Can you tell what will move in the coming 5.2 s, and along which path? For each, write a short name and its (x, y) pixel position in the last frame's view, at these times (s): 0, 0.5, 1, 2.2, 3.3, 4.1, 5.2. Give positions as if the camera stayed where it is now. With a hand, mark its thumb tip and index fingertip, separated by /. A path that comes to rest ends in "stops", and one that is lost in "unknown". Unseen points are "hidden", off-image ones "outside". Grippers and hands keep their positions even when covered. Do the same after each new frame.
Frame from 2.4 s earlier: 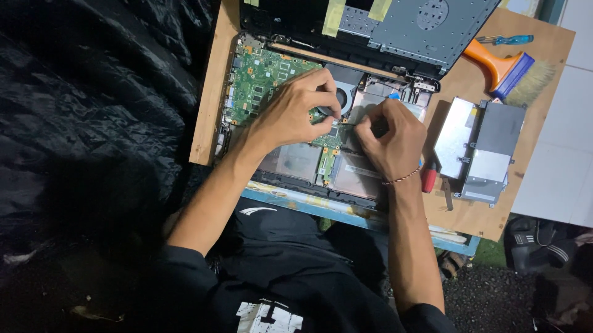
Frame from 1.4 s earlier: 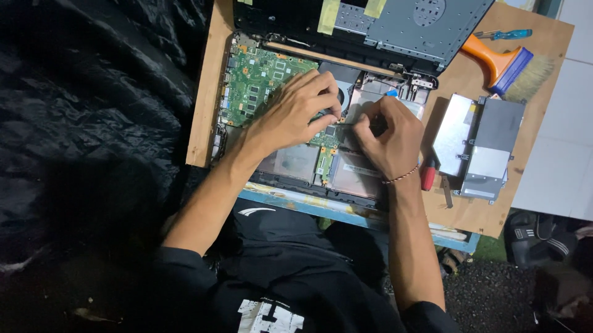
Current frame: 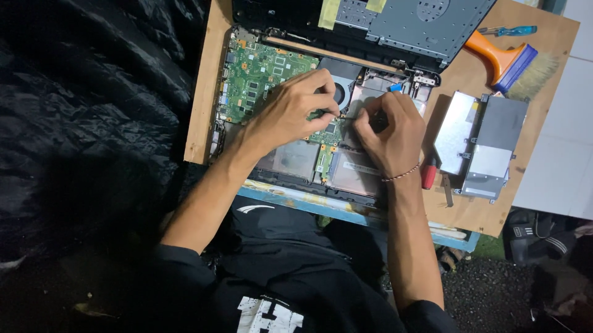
right hand: (361, 111)/(370, 115) (362, 110)/(371, 116) (360, 110)/(371, 116) (357, 113)/(367, 118) (356, 106)/(365, 113) (359, 104)/(367, 102) (362, 105)/(370, 103)

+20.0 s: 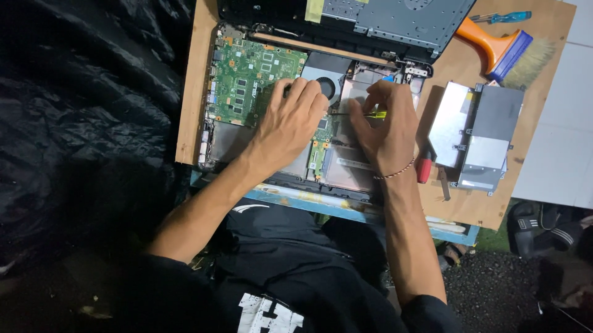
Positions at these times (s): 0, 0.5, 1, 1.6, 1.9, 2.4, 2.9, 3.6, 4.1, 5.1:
small yellow-handled screwdriver: (359, 114) (358, 114) (358, 114) (360, 113) (368, 111) (371, 109) (367, 108) (364, 109) (357, 101) (362, 106)
left hand: (316, 106)/(314, 113) (317, 105)/(320, 110) (321, 111)/(319, 100) (319, 109)/(319, 97) (320, 111)/(319, 98) (325, 113)/(319, 96) (326, 109)/(316, 100) stops
right hand: (352, 101)/(367, 91) (354, 100)/(366, 91) (354, 100)/(367, 90) (350, 100)/(371, 89) (359, 94)/(383, 83) (355, 93)/(382, 83) (347, 96)/(370, 94) (352, 96)/(362, 107) (356, 108)/(359, 102) (365, 98)/(369, 99)

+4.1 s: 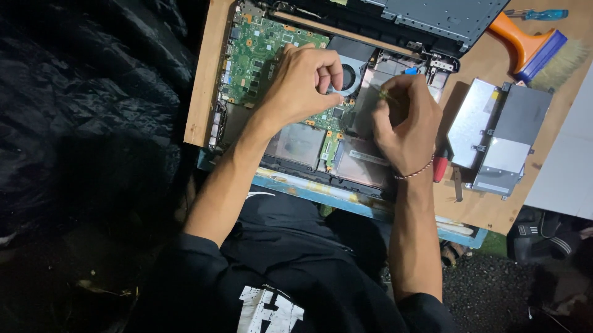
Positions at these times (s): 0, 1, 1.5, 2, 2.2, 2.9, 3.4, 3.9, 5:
right hand: (380, 100)/(385, 93) (392, 90)/(395, 91) (388, 89)/(392, 91) stops

